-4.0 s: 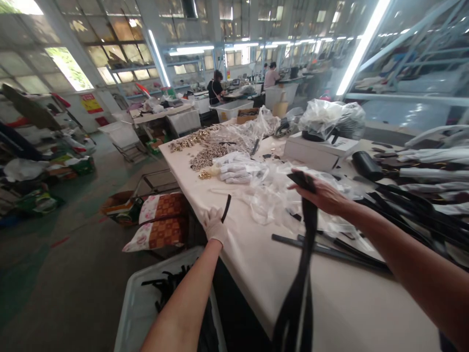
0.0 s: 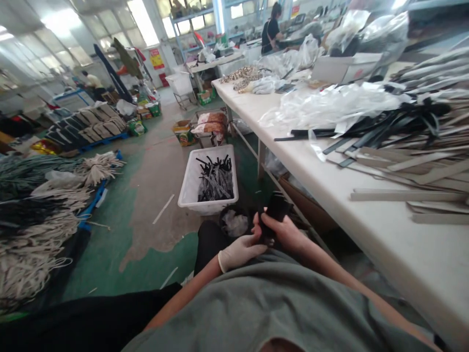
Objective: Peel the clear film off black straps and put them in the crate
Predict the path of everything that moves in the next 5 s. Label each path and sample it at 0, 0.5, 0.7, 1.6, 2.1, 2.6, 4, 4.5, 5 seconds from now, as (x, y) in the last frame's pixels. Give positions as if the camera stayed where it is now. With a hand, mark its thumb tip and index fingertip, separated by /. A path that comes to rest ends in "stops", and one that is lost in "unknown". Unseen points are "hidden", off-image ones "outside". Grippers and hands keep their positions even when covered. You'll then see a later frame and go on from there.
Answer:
bundle of black straps: (277, 210) (377, 240) (345, 238) (278, 227) (258, 218) (256, 218) (259, 218) (274, 201) (302, 174)
single black strap: (261, 223) (364, 224) (326, 231) hidden hidden hidden hidden hidden hidden
clear plastic film sleeve: (315, 145) (315, 145) (315, 145) (315, 145) (315, 145) (315, 145) (315, 145) (315, 145) (305, 157)
left hand: (267, 244)/(274, 244) (226, 250)/(229, 245) (226, 249)/(229, 244) (223, 249)/(225, 244) (219, 224)/(222, 222) (221, 232)/(223, 232) (230, 232)/(232, 231) stops
right hand: (263, 214)/(258, 223) (360, 223)/(354, 231) (326, 233)/(321, 238) (283, 235)/(284, 242) (269, 224)/(265, 224) (264, 218)/(263, 220) (265, 219)/(264, 220) (274, 201)/(274, 207) (313, 140)/(315, 144)

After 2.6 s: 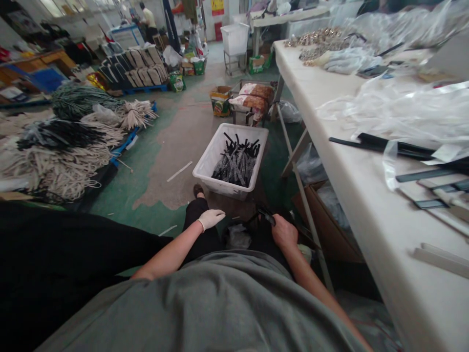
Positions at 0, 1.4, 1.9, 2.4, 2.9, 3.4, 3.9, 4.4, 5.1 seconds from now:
bundle of black straps: (265, 216) (268, 218) (295, 209) (346, 191) (381, 190) (290, 229) (289, 213) (274, 200) (255, 220)
single black strap: hidden hidden hidden hidden hidden hidden hidden (264, 211) (240, 218)
clear plastic film sleeve: (390, 164) (390, 164) (390, 164) (367, 176) (344, 187) (321, 198) (270, 220) (251, 213) (226, 203)
left hand: (224, 215)/(226, 216) (234, 219)/(236, 218) (235, 219)/(236, 219) (235, 218)/(237, 220) (235, 213)/(236, 214) (282, 203)/(292, 210) (272, 231)/(274, 228) (256, 224)/(255, 227) (229, 201)/(231, 204)
right hand: (274, 220)/(273, 222) (275, 222)/(273, 222) (296, 209)/(291, 214) (388, 154)/(387, 160) (438, 153)/(408, 164) (288, 233)/(285, 240) (277, 217)/(273, 223) (267, 205)/(264, 211) (244, 226)/(248, 236)

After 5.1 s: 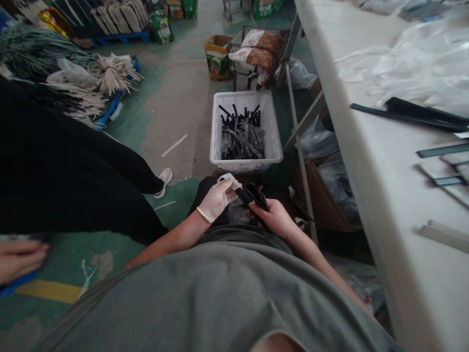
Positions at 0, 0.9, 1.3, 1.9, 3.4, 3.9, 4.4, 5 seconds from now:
bundle of black straps: (259, 198) (247, 189) (242, 186) (237, 192) (234, 215) (245, 210) (258, 206) (254, 198)
single black strap: (243, 196) (235, 190) (230, 188) (221, 192) (213, 204) (226, 199) (240, 193) (237, 189)
clear plastic film sleeve: (228, 181) (222, 181) (216, 179) (210, 187) (188, 192) hidden hidden (221, 179)
left hand: (231, 178)/(233, 181) (233, 182)/(233, 185) (225, 183)/(229, 188) (213, 189)/(225, 194) (203, 188)/(206, 190) unknown
right hand: (247, 204)/(250, 214) (244, 199)/(247, 207) (241, 194)/(247, 204) (230, 197)/(238, 205) (237, 218)/(238, 220) (244, 207)/(243, 206) (256, 207)/(256, 212) (247, 202)/(251, 212)

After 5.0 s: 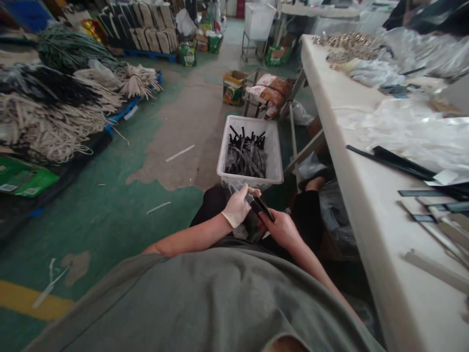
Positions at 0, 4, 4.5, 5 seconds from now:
bundle of black straps: (265, 210) hidden hidden (322, 239)
single black strap: (251, 200) hidden hidden (284, 198)
clear plastic film sleeve: (236, 189) hidden hidden (286, 195)

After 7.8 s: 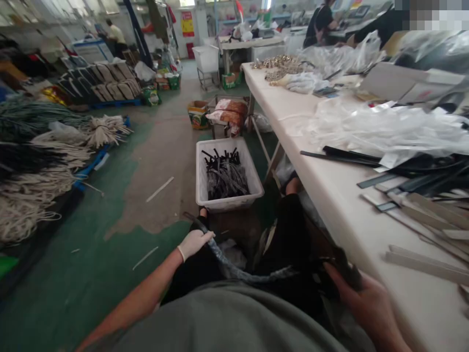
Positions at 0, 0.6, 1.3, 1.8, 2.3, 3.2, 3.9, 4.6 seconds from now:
bundle of black straps: (339, 268) (284, 203) (372, 239) hidden hidden (318, 254) (319, 256) (316, 259)
single black strap: (231, 269) (231, 168) hidden hidden hidden hidden hidden hidden
clear plastic film sleeve: (231, 269) (231, 168) hidden hidden hidden hidden hidden hidden
clear plastic film sleeve: hidden hidden hidden hidden hidden (348, 227) (350, 235) (350, 238)
left hand: (215, 233)/(214, 242) (210, 143)/(215, 143) unknown
right hand: (323, 269)/(323, 271) (280, 204)/(277, 209) (425, 157)/(414, 163) unknown

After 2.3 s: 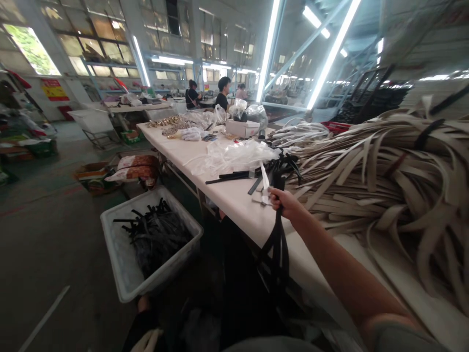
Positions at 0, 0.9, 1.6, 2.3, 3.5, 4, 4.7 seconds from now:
bundle of black straps: hidden (245, 269) (248, 269) (248, 273) (218, 298) (201, 314) (198, 309)
clear plastic film sleeve: hidden (249, 233) (255, 237) (256, 238) hidden (133, 330) (121, 339)
left hand: (170, 314)/(173, 313) (241, 309)/(239, 311) (240, 298)/(241, 302) (245, 300)/(249, 303) unknown

